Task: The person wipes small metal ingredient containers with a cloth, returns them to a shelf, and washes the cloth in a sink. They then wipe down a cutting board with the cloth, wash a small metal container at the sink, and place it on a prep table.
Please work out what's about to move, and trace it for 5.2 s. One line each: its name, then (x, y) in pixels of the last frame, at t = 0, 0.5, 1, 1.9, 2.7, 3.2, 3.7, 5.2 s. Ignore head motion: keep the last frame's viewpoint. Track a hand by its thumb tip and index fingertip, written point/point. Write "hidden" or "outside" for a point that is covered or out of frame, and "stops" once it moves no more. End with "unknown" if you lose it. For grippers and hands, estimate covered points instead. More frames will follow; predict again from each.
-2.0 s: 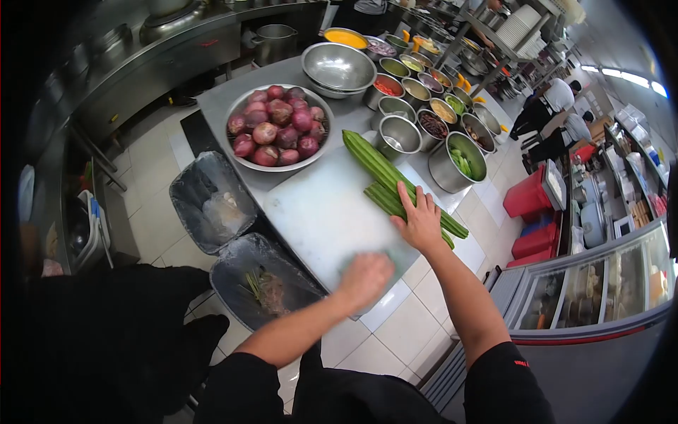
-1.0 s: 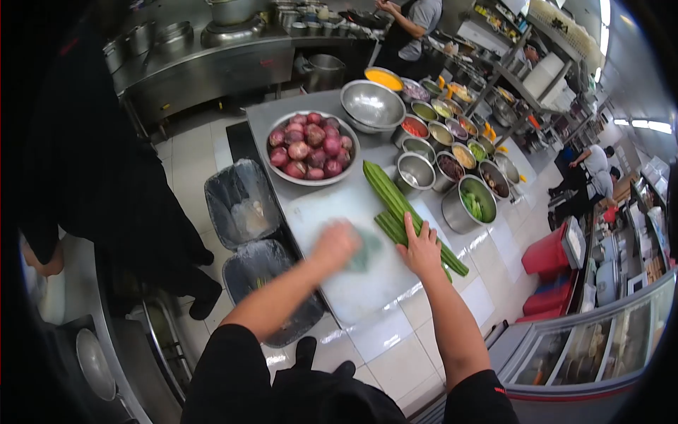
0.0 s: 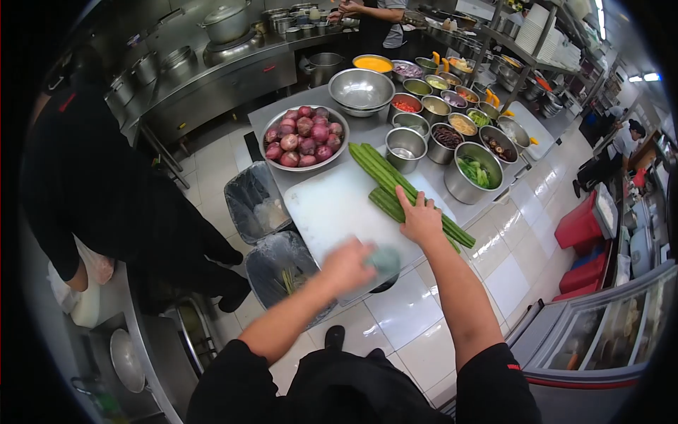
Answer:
green cleaning cloth: (382, 262) (420, 267) (313, 213) (273, 188) (346, 318) (422, 275) (466, 289) (499, 260)
bunch of long green gourds: (403, 198) (398, 196) (400, 195) (395, 185) (392, 189) (404, 198) stops
left hand: (367, 267)/(368, 247) (413, 288)/(413, 279) (320, 238)/(312, 225) (276, 195)/(273, 193) (343, 313)/(335, 307) (421, 271)/(421, 269) (425, 332)/(419, 315) (337, 373)/(330, 373)
right hand: (407, 223)/(400, 188) (409, 225)/(400, 191) (408, 227)/(398, 190) (405, 229)/(395, 187) (404, 232)/(401, 193) (452, 334)/(449, 320) (478, 273)/(480, 267) (500, 264)/(496, 246)

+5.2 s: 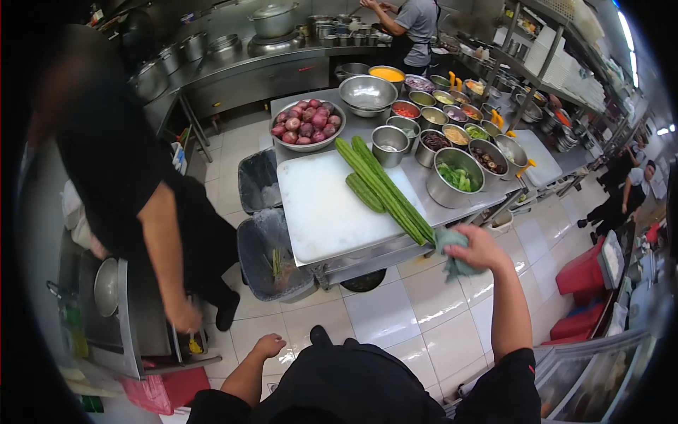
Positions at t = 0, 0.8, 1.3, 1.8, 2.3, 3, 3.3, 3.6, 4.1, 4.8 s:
green cleaning cloth: (456, 254) (416, 186) stops
small round steel container: (389, 145) (388, 144) (385, 105) (219, 227) (210, 271) (223, 280) (219, 281) (219, 275) (179, 265) (205, 343)
small green vegetable piece: hidden hidden hidden hidden hidden hidden hidden (218, 278) (169, 272) (214, 341)
left hand: (285, 343)/(280, 343) (264, 351)/(261, 354) (276, 373)/(275, 378) (261, 397)/(258, 403) (258, 387)/(249, 406) (258, 403)/(261, 414) outside outside (306, 404)/(307, 405) (212, 366)/(218, 369)
right hand: (449, 252)/(450, 236) (393, 163)/(400, 146) (387, 115)/(401, 115) (229, 229)/(233, 208) (215, 278)/(215, 255) (229, 279)/(224, 263) (222, 279)/(217, 263) (224, 273)/(219, 260) (196, 261)/(188, 256) (214, 327)/(206, 327)

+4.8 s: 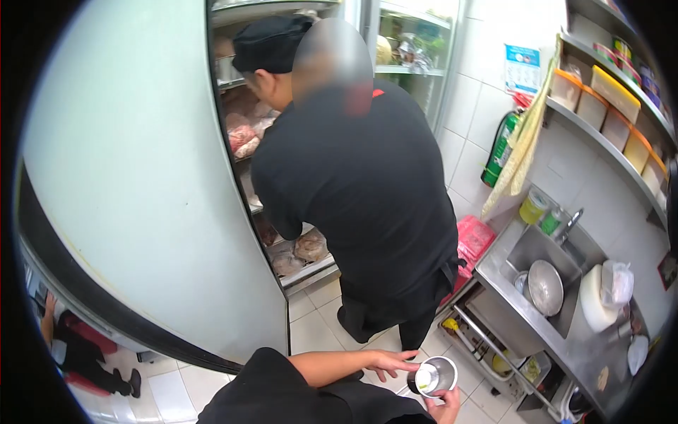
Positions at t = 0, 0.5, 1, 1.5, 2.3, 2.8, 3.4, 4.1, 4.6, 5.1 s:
small round steel container: (433, 377) (439, 381) (441, 381) (418, 392) (419, 422) (415, 415) (432, 321) (490, 235) (513, 212) (534, 224)
left hand: (417, 368)/(413, 357) (433, 376)/(444, 362) (441, 372)/(445, 364) (425, 384)/(421, 380) (428, 417)/(418, 418) (425, 411)/(420, 407) (428, 311)/(428, 320) (487, 226)/(486, 236) (511, 201)/(513, 214) (533, 215)/(532, 225)
right hand: (431, 398)/(437, 394) (428, 374)/(433, 370) (423, 376)/(427, 373) (466, 423)/(468, 420) unknown

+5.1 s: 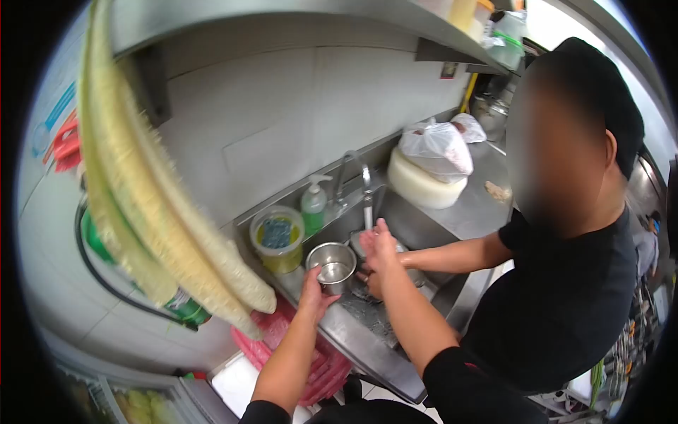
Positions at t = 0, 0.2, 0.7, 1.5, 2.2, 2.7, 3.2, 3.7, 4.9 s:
small round steel container: (331, 267) (342, 254) (378, 240) (356, 260) (348, 259) (346, 269) (333, 278) (318, 285) (502, 419)
left hand: (318, 266)/(322, 266) (333, 249)/(335, 251) (371, 227)/(362, 218) (350, 246)/(354, 233) (336, 245)/(333, 243) (340, 261)/(325, 251) (333, 280)/(303, 253) (318, 289)/(294, 264) (529, 417)/(530, 402)
right hand: (378, 219)/(371, 226) (365, 213)/(356, 218) (358, 256)/(359, 253) (354, 275)/(354, 269) (352, 254)/(355, 252) (365, 253)/(361, 257) (357, 254)/(353, 262) (348, 327)/(354, 314) outside/(509, 423)

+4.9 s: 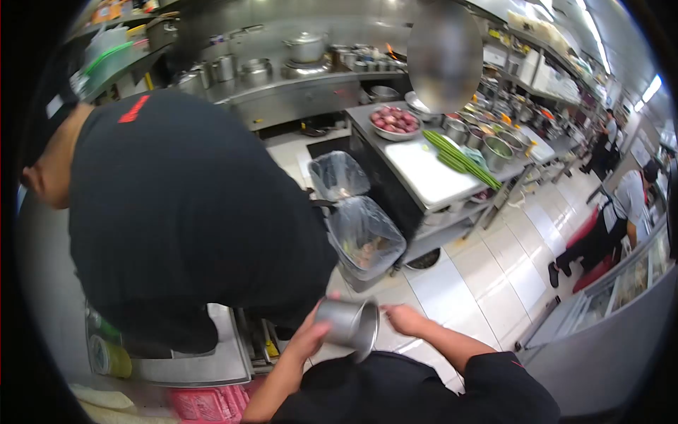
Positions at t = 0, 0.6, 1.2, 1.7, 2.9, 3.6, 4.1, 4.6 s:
small round steel container: (349, 324) (402, 221) (387, 192) (369, 182) (413, 146) stops
left hand: (330, 325)/(335, 298) (396, 194)/(414, 194) (372, 162)/(379, 155) (372, 170)/(347, 156) (354, 338)/(335, 346) (344, 384)/(339, 381) (361, 319)/(356, 319) (420, 195)/(418, 204)
right hand: (388, 322)/(380, 309) (456, 264)/(463, 247) (396, 198)/(396, 194) (381, 190)/(386, 182) (419, 214)/(416, 210) (383, 266)/(369, 259) (483, 316)/(487, 315) (511, 249)/(510, 253)

